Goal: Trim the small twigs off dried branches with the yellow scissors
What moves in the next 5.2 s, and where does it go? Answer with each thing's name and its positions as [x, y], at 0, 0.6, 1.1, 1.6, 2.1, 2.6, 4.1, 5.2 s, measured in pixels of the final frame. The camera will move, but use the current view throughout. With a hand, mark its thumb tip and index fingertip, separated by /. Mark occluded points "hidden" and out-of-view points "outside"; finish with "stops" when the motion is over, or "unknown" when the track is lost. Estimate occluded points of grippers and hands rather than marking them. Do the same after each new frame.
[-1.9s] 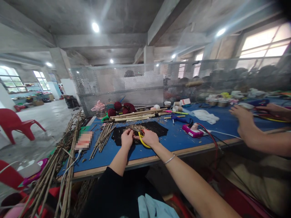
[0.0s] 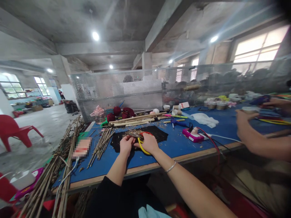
yellow-handled scissors: [140, 140] [140, 141] [140, 141] [140, 141] [140, 141] [140, 141] [140, 141] [149, 135]

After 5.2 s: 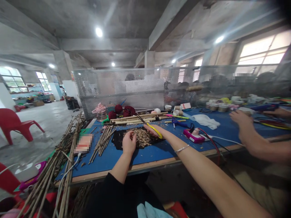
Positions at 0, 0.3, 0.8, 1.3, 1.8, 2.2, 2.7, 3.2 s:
left hand: [135, 135]/[134, 133] [139, 137]/[139, 135] [118, 128]/[117, 127] [106, 137]/[107, 136] [103, 135]/[102, 134] [105, 139]/[103, 138] [109, 140]/[108, 138] [119, 134]/[118, 133]

